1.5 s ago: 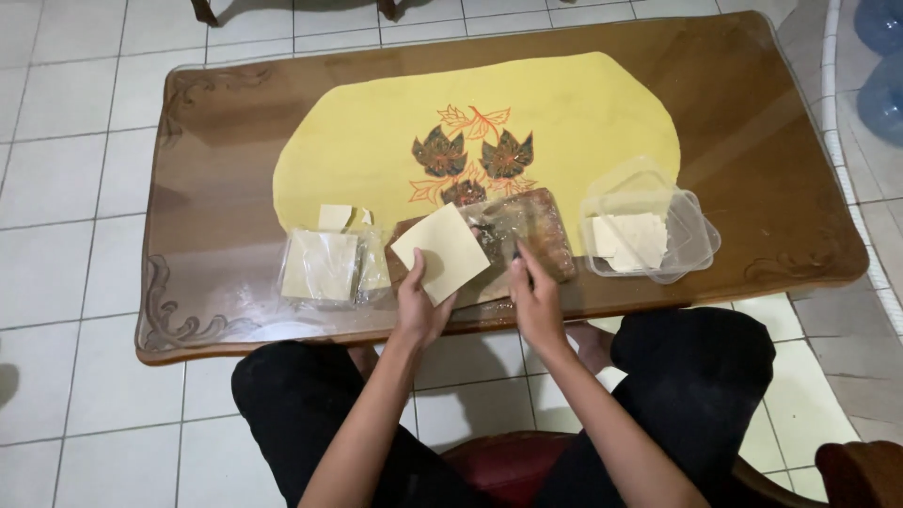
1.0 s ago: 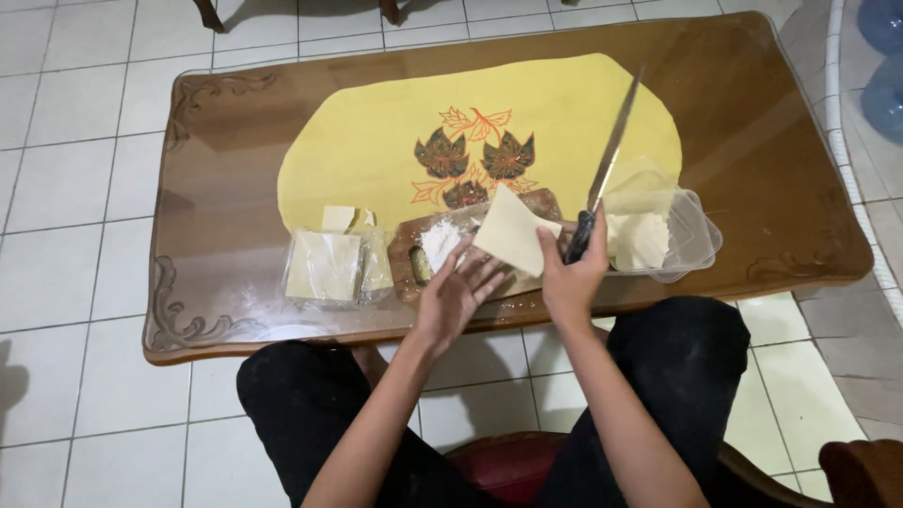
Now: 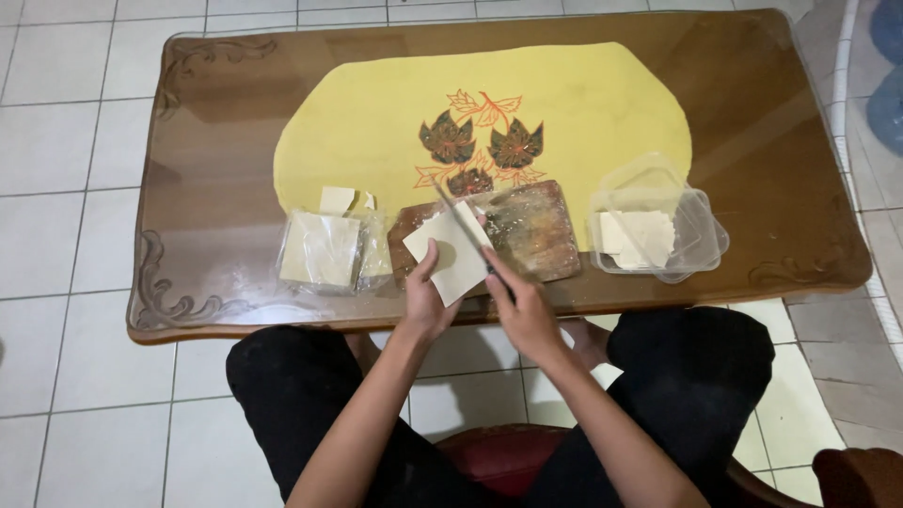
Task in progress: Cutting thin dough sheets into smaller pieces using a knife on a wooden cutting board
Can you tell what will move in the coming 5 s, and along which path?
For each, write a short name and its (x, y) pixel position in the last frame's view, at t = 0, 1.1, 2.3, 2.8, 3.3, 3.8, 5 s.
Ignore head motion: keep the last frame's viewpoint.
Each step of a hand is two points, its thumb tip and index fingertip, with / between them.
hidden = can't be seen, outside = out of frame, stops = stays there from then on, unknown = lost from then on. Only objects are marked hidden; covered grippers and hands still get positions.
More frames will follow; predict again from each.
square pale dough sheet: (450, 253) (450, 257) (430, 244) (424, 239) (419, 237) (421, 241) (439, 241)
black-handled kitchen knife: (474, 240) (473, 232) (477, 239) (447, 261) (472, 245) (479, 244) (462, 251)
left hand: (436, 225)/(463, 217) (434, 236)/(462, 233) (395, 217)/(428, 210) (394, 211)/(431, 201) (389, 207)/(428, 196) (391, 207)/(429, 197) (413, 224)/(448, 218)
right hand: (479, 296)/(469, 268) (488, 275)/(482, 246) (491, 277)/(484, 248) (468, 310)/(459, 282) (481, 286)/(474, 263) (487, 280)/(479, 257) (478, 283)/(470, 258)

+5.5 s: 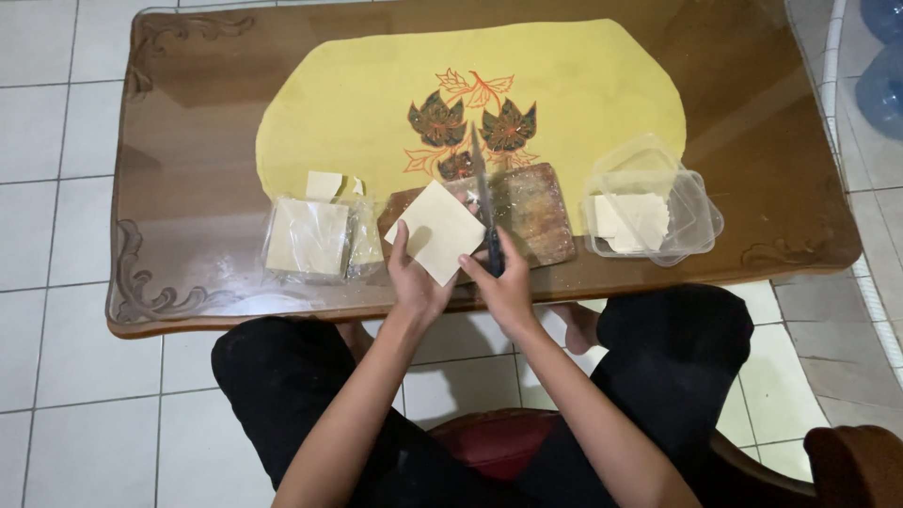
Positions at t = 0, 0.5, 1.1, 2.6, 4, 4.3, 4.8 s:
square pale dough sheet: (436, 233) (480, 239) (433, 223) (439, 229) (449, 237) stops
black-handled kitchen knife: (485, 202) (556, 154) (461, 239) (466, 232) (453, 240) (452, 235) (499, 218)
left hand: (403, 204)/(443, 193) (440, 227)/(484, 226) (412, 217)/(440, 206) (412, 221)/(451, 207) (407, 207)/(447, 196) (409, 210)/(448, 200) (410, 217)/(446, 205)
right hand: (464, 255)/(492, 225) (520, 224)/(558, 185) (484, 272)/(471, 247) (486, 266)/(476, 243) (479, 275)/(467, 248) (480, 271)/(469, 244) (502, 241)/(495, 215)

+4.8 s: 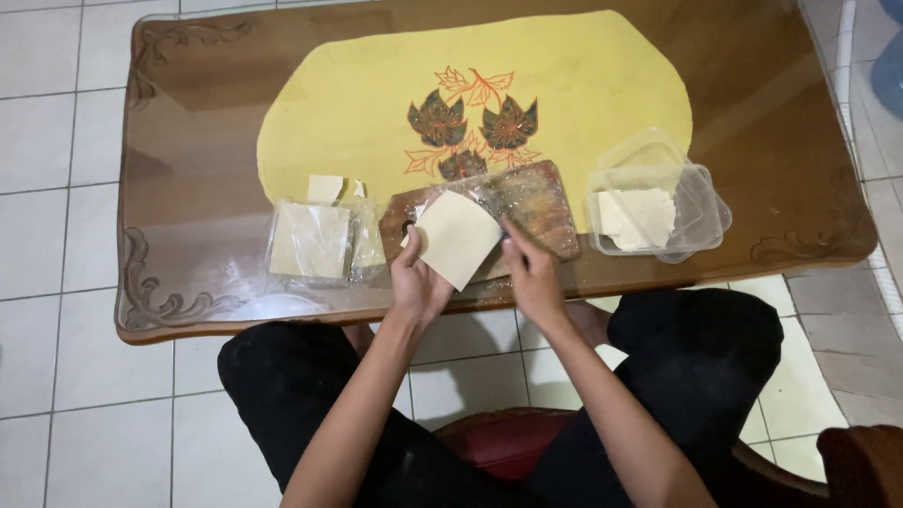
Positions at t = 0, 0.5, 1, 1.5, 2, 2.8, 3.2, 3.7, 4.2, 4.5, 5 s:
square pale dough sheet: (453, 238) (457, 238) (465, 263) (448, 248) (451, 253) (443, 247) (442, 245) (447, 246) (440, 248) (444, 245) (458, 245)
black-handled kitchen knife: (501, 219) (508, 206) (499, 215) (457, 239) (468, 218) (479, 225) (463, 220) (452, 232) (467, 220) (487, 209) (520, 204)
left hand: (410, 219)/(448, 206) (425, 226)/(451, 210) (446, 237)/(473, 241) (436, 229)/(455, 221) (438, 231)/(460, 225) (429, 230)/(446, 210) (438, 241)/(457, 208) (438, 235)/(459, 204) (435, 237)/(454, 209) (426, 221)/(446, 196) (452, 243)/(473, 204)
right hand: (504, 242)/(496, 216) (485, 255)/(516, 224) (504, 260)/(512, 212) (485, 271)/(472, 247) (487, 258)/(477, 231) (500, 263)/(490, 238) (488, 264)/(477, 239) (478, 268)/(469, 242) (488, 261)/(480, 237) (506, 252)/(500, 225) (492, 247)/(522, 214)

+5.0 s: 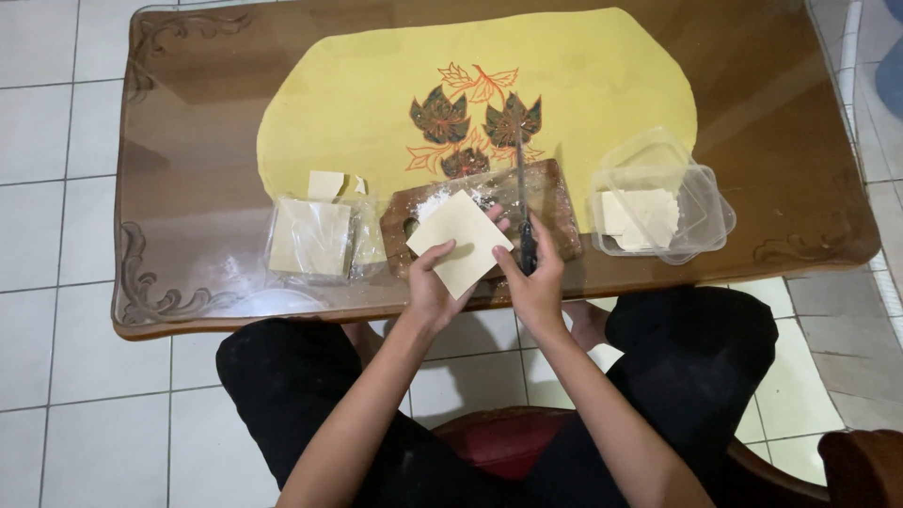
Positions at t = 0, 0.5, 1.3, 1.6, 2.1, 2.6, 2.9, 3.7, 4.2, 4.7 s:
square pale dough sheet: (460, 243) (436, 231) (441, 234) (440, 234) (436, 234) (442, 233) stops
black-handled kitchen knife: (523, 202) (447, 245) (455, 231) (455, 230) (479, 212) (467, 232) (479, 216) (473, 232) (474, 225) (493, 218)
left hand: (454, 241)/(476, 201) (438, 227)/(454, 193) (432, 222)/(457, 192) (429, 223)/(453, 191) (420, 222)/(448, 205) (421, 211)/(455, 196) (423, 220)/(452, 203) (423, 219)/(451, 202) (425, 223)/(453, 210) (425, 217)/(452, 198)
right hand: (494, 245)/(525, 212) (474, 278)/(460, 251) (484, 272)/(472, 242) (485, 272)/(476, 238) (493, 258)/(485, 226) (488, 273)/(479, 245) (495, 261)/(485, 231) (489, 267)/(482, 239) (495, 262)/(487, 233) (516, 253)/(500, 238)

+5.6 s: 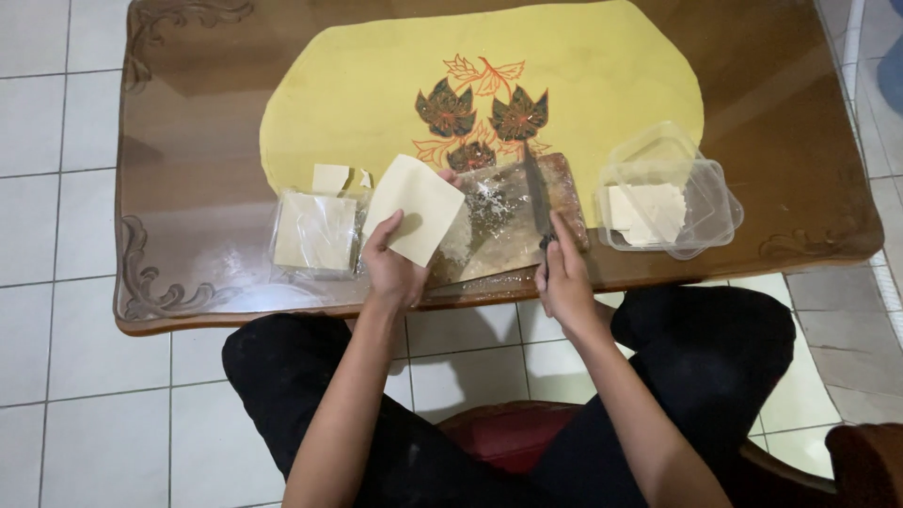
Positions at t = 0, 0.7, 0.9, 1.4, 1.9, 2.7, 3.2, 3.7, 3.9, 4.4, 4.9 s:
square pale dough sheet: (413, 210) (394, 199) (392, 201) (398, 203) (394, 199) (393, 195) (398, 195) stops
black-handled kitchen knife: (542, 216) (518, 222) (524, 210) (563, 227) (535, 261) (523, 257) (516, 264) (497, 270) (497, 270) stops
left hand: (406, 198)/(417, 173) (367, 175)/(386, 152) (359, 186)/(377, 156) (369, 178)/(391, 154) (365, 189)/(390, 151) (364, 190)/(381, 147) (369, 189)/(392, 150) stops
right hand: (556, 246)/(549, 217) (533, 256)/(525, 220) (541, 249)/(532, 216) (575, 258)/(569, 225) (544, 292)/(541, 257) (534, 288)/(530, 254) (525, 295)/(528, 263) (509, 304)/(507, 270) (509, 304)/(507, 270) (520, 301)/(520, 267) (516, 304)/(516, 268)

